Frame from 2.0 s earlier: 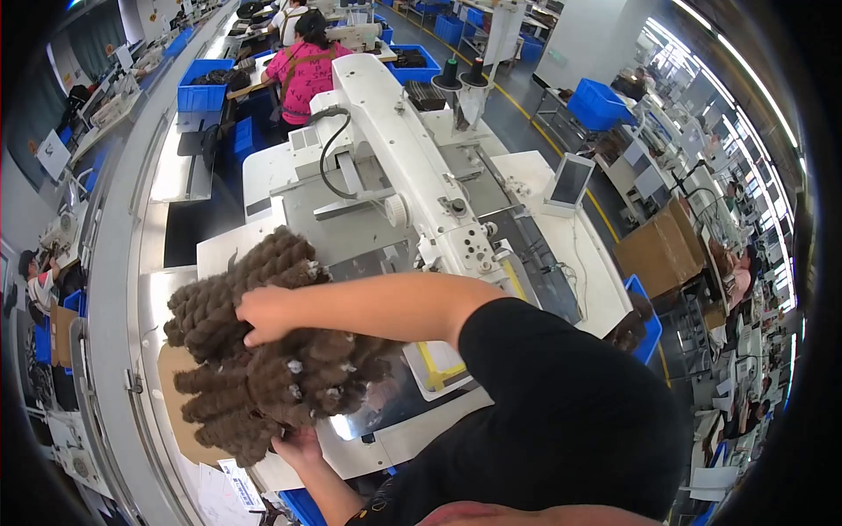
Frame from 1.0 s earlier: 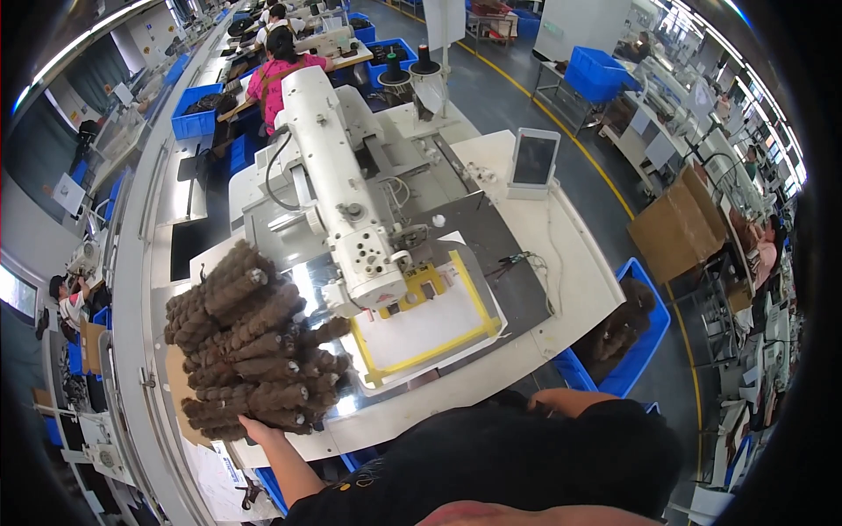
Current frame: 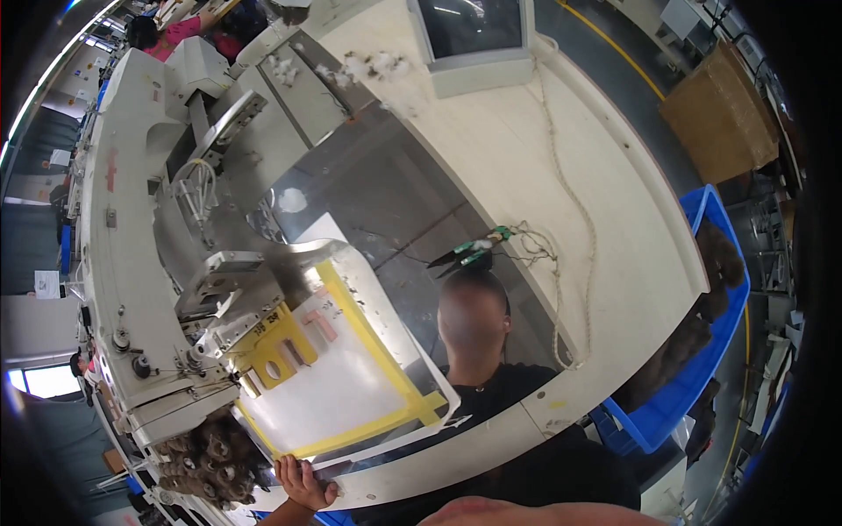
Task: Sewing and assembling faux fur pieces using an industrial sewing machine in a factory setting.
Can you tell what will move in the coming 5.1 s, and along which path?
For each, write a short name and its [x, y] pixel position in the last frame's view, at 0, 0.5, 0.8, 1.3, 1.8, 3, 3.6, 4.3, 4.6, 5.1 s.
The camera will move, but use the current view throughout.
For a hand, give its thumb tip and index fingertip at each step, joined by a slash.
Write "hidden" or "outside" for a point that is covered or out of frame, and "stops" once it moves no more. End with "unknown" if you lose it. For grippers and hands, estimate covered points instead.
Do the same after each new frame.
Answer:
tied bundle of brown fur strips: [210, 471] [210, 471] [210, 471] [210, 471] [203, 457] [198, 441] [202, 450] stops
left hand: [332, 486]/[303, 462] [340, 462]/[314, 438] [347, 462]/[317, 440] [349, 459]/[321, 441] [244, 443]/[202, 437] [214, 363]/[211, 361] [290, 508]/[284, 505] [324, 515]/[314, 513] [319, 511]/[309, 507] [338, 514]/[323, 504]
right hand: [444, 410]/[449, 409] [447, 353]/[451, 343] [447, 394]/[448, 381] [429, 484]/[431, 464] outside [321, 442]/[331, 443] [319, 430]/[331, 432] stops

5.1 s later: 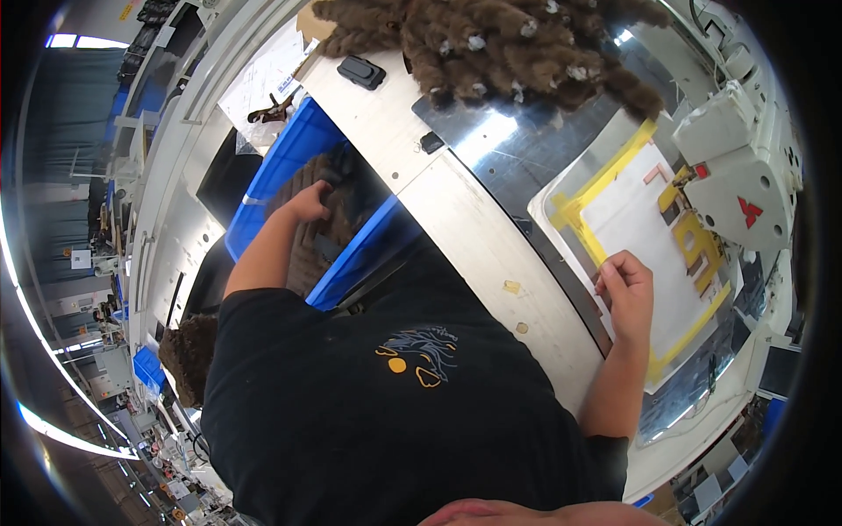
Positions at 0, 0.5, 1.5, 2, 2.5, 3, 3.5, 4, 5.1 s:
brown fur panel with black straps: [320, 221] [310, 225] [728, 340] [710, 327] [687, 361] [686, 366] [641, 406] [591, 332] [591, 316]
left hand: [327, 216]/[330, 192] [295, 216]/[301, 199] [684, 203]/[723, 167] [680, 238]/[719, 238] [652, 281]/[691, 277] [645, 267]/[687, 275] [603, 324]/[655, 333] [613, 241]/[624, 237] [644, 167]/[645, 148]
right hand: [604, 263]/[602, 275] [601, 265]/[599, 275] [720, 373]/[730, 348] [720, 358]/[758, 357] [678, 424]/[707, 418] [681, 412]/[709, 410] [661, 435]/[680, 427] [655, 304]/[659, 286] [701, 290]/[694, 309]

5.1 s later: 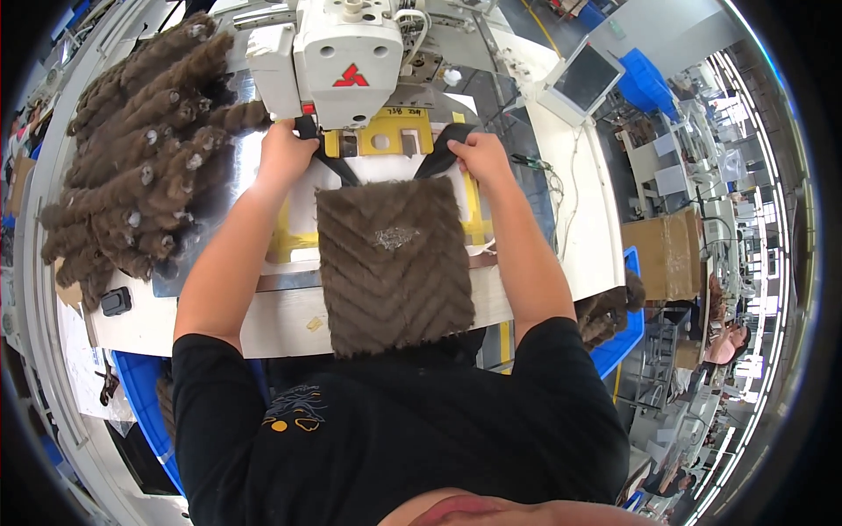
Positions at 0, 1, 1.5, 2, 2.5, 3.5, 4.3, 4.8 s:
brown fur panel with black straps: [395, 266] [392, 245] [396, 245] [391, 240] [385, 232] [385, 224] stops
left hand: [314, 143]/[305, 130] [312, 202]/[302, 186] [331, 208]/[319, 178] [322, 203]/[314, 180] [313, 180]/[309, 162] [316, 172]/[313, 158] [321, 172]/[317, 160] [311, 165]/[311, 159]
right hand: [449, 144]/[461, 159] [457, 181]/[459, 170] [447, 193]/[456, 183] [444, 189]/[451, 181] [438, 169]/[438, 157] [436, 164]/[435, 143] [442, 160]/[441, 145] [442, 155]/[441, 139]

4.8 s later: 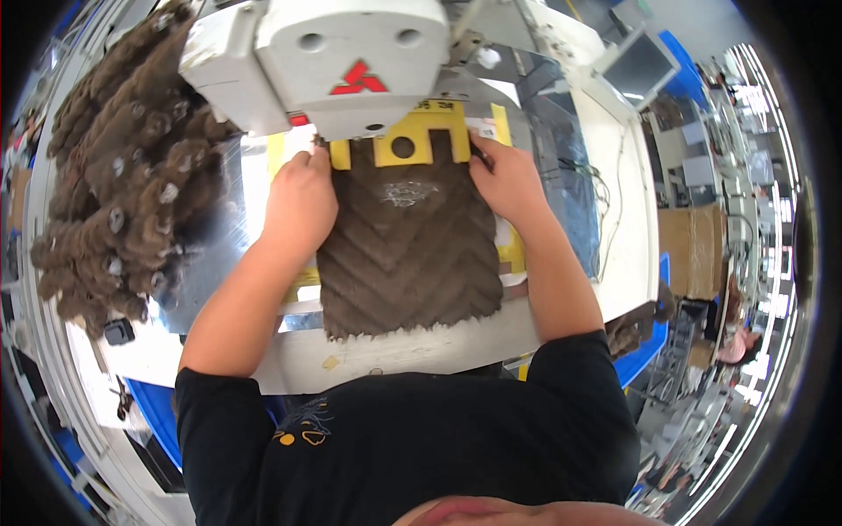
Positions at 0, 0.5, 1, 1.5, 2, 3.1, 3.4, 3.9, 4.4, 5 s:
tied bundle of brown fur strips: [105, 250] [105, 250] [105, 250] [105, 250] [105, 250] [105, 250] [105, 250] [129, 225] [113, 214] [134, 244]
stuffed brown fur strip: hidden hidden hidden [80, 237] [78, 203] [66, 205] [82, 212] [56, 207] [38, 198] [106, 199]
left hand: [319, 172]/[319, 163] [321, 169]/[321, 163] [322, 169]/[318, 159] [81, 236]/[78, 216] [83, 218]/[75, 195] [82, 216]/[82, 197] [85, 236]/[87, 211] [52, 203]/[55, 196] [33, 188]/[39, 177] [97, 225]/[97, 197]

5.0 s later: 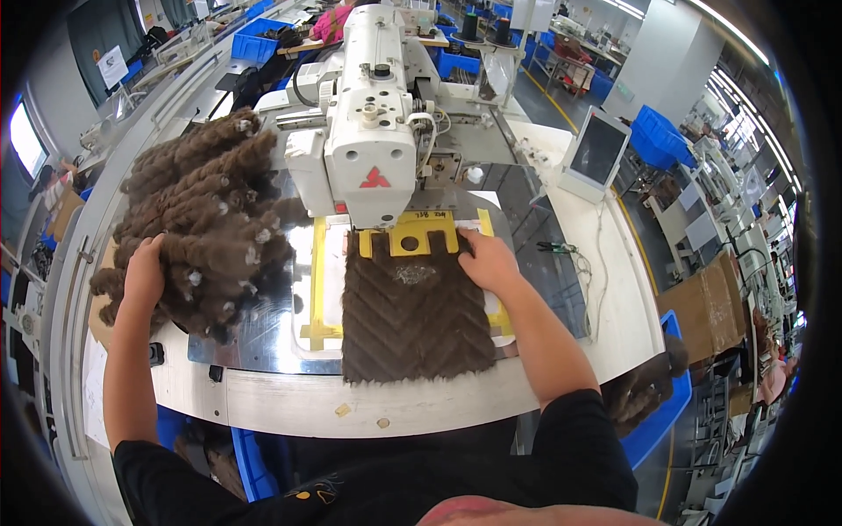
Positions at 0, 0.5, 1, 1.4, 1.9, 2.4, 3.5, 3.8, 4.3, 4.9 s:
tied bundle of brown fur strips: [195, 279] [200, 277] [197, 271] [185, 259] [186, 287] stops
stuffed brown fur strip: [171, 246] [141, 218] [156, 226] [103, 205] [97, 212] [154, 208] [386, 254] [406, 273] [421, 258] [432, 278]
left hand: [158, 262]/[163, 241] [152, 232]/[150, 232] [147, 242]/[156, 232] [109, 205]/[118, 204] [90, 204]/[99, 209] [151, 188]/[160, 196] [326, 217]/[337, 216] [375, 243]/[385, 236] [350, 232]/[355, 221] [393, 289]/[389, 248]

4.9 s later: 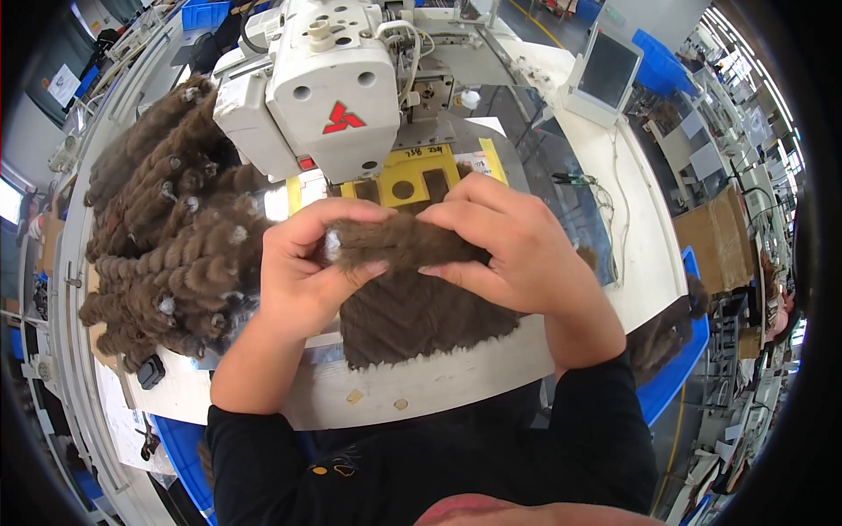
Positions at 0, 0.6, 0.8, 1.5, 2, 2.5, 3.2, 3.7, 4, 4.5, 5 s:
stuffed brown fur strip: [441, 243] [430, 268] [431, 266] [447, 271] [448, 281] [444, 263] [441, 283] [432, 273] [435, 289] [417, 309] [418, 310]
left hand: [389, 265]/[377, 211] [400, 311]/[388, 273] [417, 310]/[403, 256] [416, 310]/[412, 271] [419, 290]/[416, 265] [459, 278]/[450, 228] [381, 254]/[393, 219] [373, 259]/[387, 223] [364, 234]/[378, 205] [358, 219]/[369, 202] [356, 221]/[371, 200]
right hand: [438, 271]/[431, 221] [439, 272]/[416, 248] [440, 274]/[416, 249] [435, 286]/[423, 266] [443, 294]/[416, 255] [437, 242]/[443, 222] [386, 192]/[395, 186] [380, 190]/[382, 165] [377, 188]/[386, 170] [374, 185]/[390, 176] [381, 182]/[390, 177]

